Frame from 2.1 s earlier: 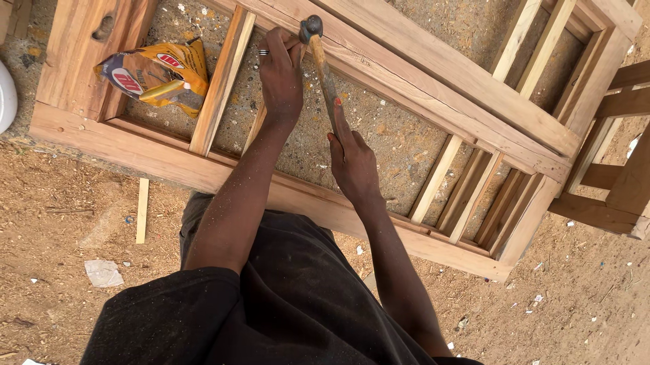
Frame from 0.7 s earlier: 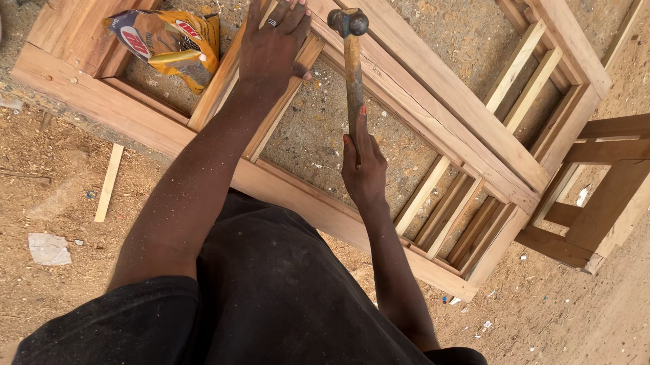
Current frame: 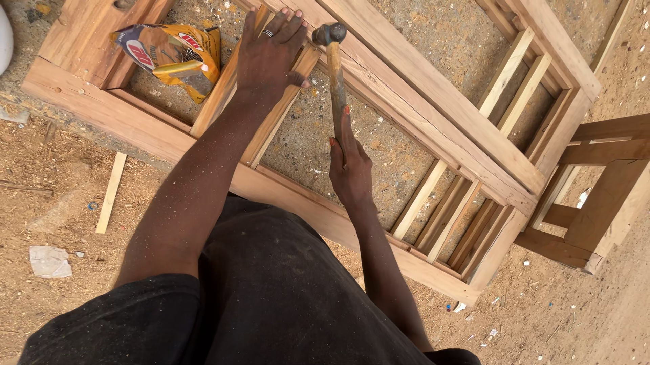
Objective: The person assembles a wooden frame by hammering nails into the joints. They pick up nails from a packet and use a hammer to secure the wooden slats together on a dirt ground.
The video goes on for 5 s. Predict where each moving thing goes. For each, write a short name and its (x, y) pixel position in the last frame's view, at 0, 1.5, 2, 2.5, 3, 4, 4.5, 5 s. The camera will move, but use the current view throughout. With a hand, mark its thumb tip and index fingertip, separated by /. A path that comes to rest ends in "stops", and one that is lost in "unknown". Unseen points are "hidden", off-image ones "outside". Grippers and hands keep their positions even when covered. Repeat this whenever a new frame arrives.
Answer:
ball-peen hammer with wooden handle: (336, 81) (340, 89) (338, 80) (340, 89) (350, 89) (350, 159) (319, 220) (299, 214)
yellow plastic packet of nails: (173, 56) (173, 56) (173, 56) (173, 56) (173, 56) (173, 56) (199, 52) (198, 47)
left hand: (304, 89)/(304, 22) (305, 87)/(306, 23) (310, 85)/(309, 19) (313, 88)/(312, 22) (316, 85)/(309, 7) (280, 49)/(269, 9) (190, 59)/(191, 52) (196, 60)/(189, 57)
right hand: (332, 142)/(349, 109) (337, 145)/(352, 113) (334, 142)/(349, 108) (335, 142)/(351, 110) (338, 142)/(358, 110) (336, 193)/(361, 162) (297, 245)/(330, 225) (273, 243)/(309, 225)

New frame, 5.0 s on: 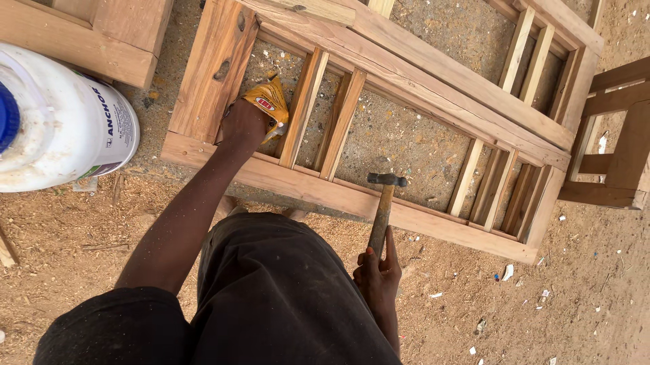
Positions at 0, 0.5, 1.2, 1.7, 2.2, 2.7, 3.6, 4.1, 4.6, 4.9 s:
ball-peen hammer with wooden handle: (381, 221) (386, 209) (383, 216) (381, 213) (378, 213) (381, 213) (389, 205) (414, 211) (434, 226) (424, 223)
yellow plastic packet of nails: (267, 105) (255, 98) (262, 110) (263, 112) (263, 112) (266, 114) (256, 97) (300, 116) (408, 131) (407, 130)
left hand: (266, 116)/(259, 114) (251, 113)/(244, 104) (248, 108)/(253, 109) (242, 108)/(251, 102) (246, 112)/(249, 98) (245, 108)/(252, 97) (267, 130)/(258, 125) (320, 116)/(305, 122) (404, 144)/(400, 141) (323, 127)/(334, 118)
right hand: (369, 249)/(389, 228) (376, 238)/(394, 217) (373, 242)/(391, 221) (371, 240)/(388, 219) (370, 238)/(386, 215) (373, 240)/(389, 218) (378, 235)/(395, 211) (399, 243)/(415, 221) (420, 246)/(436, 231) (410, 243)/(427, 229)

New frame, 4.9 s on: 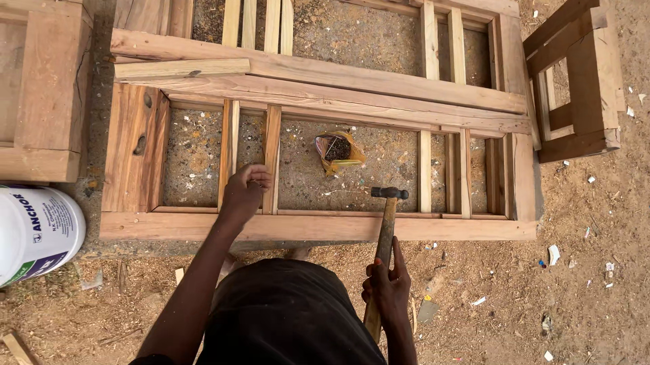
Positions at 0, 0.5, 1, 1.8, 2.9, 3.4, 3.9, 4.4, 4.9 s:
ball-peen hammer with wooden handle: (386, 235) (360, 236) (360, 241) (362, 246) (248, 167) (264, 236) (267, 238) (299, 234) (287, 239)
left hand: (259, 181)/(267, 169) (205, 165)/(209, 149) (192, 168)/(201, 162) (196, 157)/(200, 150) (215, 176)/(229, 175) (221, 197)/(227, 193) (218, 194)/(227, 190) (224, 152)/(223, 140) (221, 228)/(226, 220)
right hand: (376, 260)/(394, 240) (354, 262)/(370, 239) (354, 265)/(371, 245) (365, 277)/(373, 250) (241, 183)/(263, 163) (266, 256)/(285, 234) (265, 257)/(283, 235) (297, 265)/(311, 238) (285, 278)/(300, 245)

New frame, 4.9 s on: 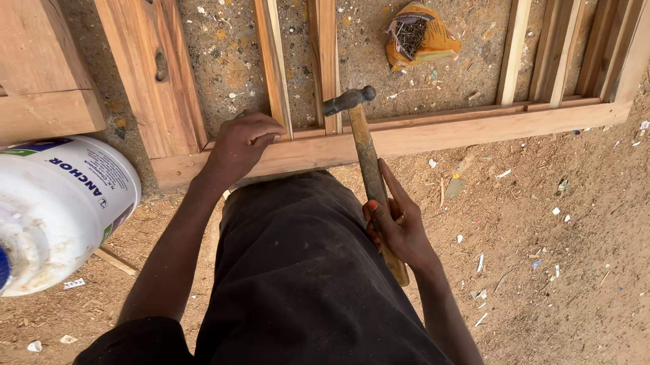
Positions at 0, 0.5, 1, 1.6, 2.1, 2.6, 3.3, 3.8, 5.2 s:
ball-peen hammer with wooden handle: (368, 157) (350, 181) (331, 175) (324, 173) (323, 170) (318, 169) (314, 167) (336, 150) (338, 161)
left hand: (279, 138)/(283, 128) (284, 129)/(277, 118) (286, 127)/(278, 119) (287, 129)/(279, 122) (287, 128)/(279, 120) (283, 127)/(276, 119) (256, 127)/(262, 90) (290, 135)/(270, 76) (268, 110)/(289, 75)
right hand: (371, 204)/(381, 163) (347, 230)/(366, 188) (337, 229)/(346, 193) (332, 228)/(339, 193) (333, 226)/(338, 191) (329, 228)/(335, 190) (323, 222)/(329, 186) (333, 202)/(349, 182) (339, 207)/(353, 172)

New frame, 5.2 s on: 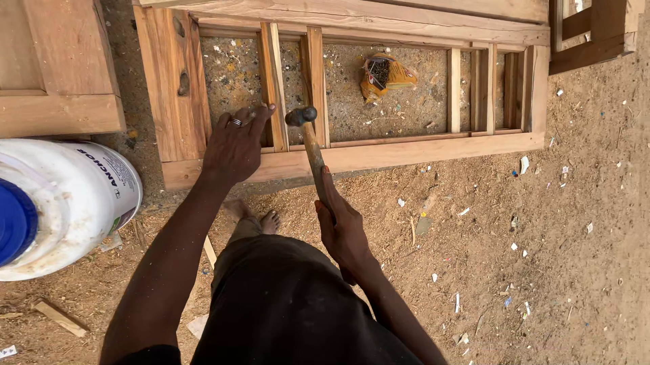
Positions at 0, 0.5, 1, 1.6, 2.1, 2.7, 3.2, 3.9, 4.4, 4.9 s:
ball-peen hammer with wooden handle: (315, 162) (318, 157) (328, 162) (308, 171) (304, 178) (317, 187) (301, 177) (370, 186) (391, 162) (396, 164)
short pale wooden slat: hidden hidden hidden hidden hidden hidden hidden (220, 21) outside outside
left hand: (250, 133)/(267, 103) (250, 130)/(265, 96) (250, 134)/(265, 98) (253, 137)/(264, 99) (253, 136)/(264, 99) (251, 135)/(264, 99) (251, 133)/(261, 97) (244, 54)/(239, 11) (186, 9)/outside (355, 76)/(351, 71)
right hand: (318, 206)/(328, 169) (317, 204)/(328, 168) (320, 206)/(331, 172) (310, 211)/(320, 178) (305, 215)/(314, 183) (306, 214)/(319, 189) (303, 212)/(312, 184) (357, 218)/(376, 195) (385, 193)/(400, 169) (395, 191)/(410, 169)

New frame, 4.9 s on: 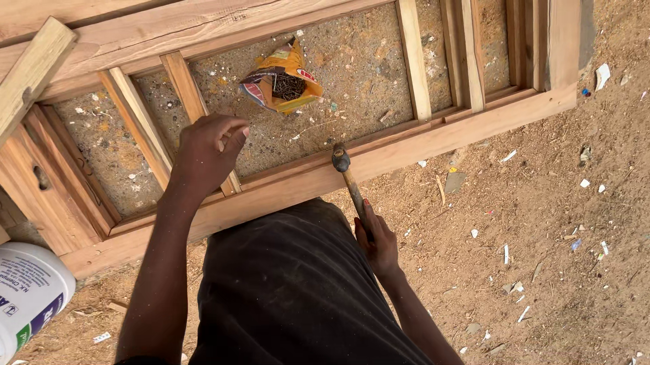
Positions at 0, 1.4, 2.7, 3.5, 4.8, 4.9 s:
ball-peen hammer with wooden handle: (353, 191) (364, 186) (185, 148) (167, 140) (187, 153) (188, 150)
left hand: (241, 129)/(239, 119) (392, 89)/(387, 86) (145, 146)/(147, 114) (162, 133)/(152, 105) (119, 80)/(113, 72) (122, 83)/(106, 70)
right hand: (356, 223)/(366, 200) (372, 219)/(382, 193) (174, 165)/(199, 127) (174, 163)/(169, 124) (175, 168)/(198, 129) (181, 167)/(199, 128)

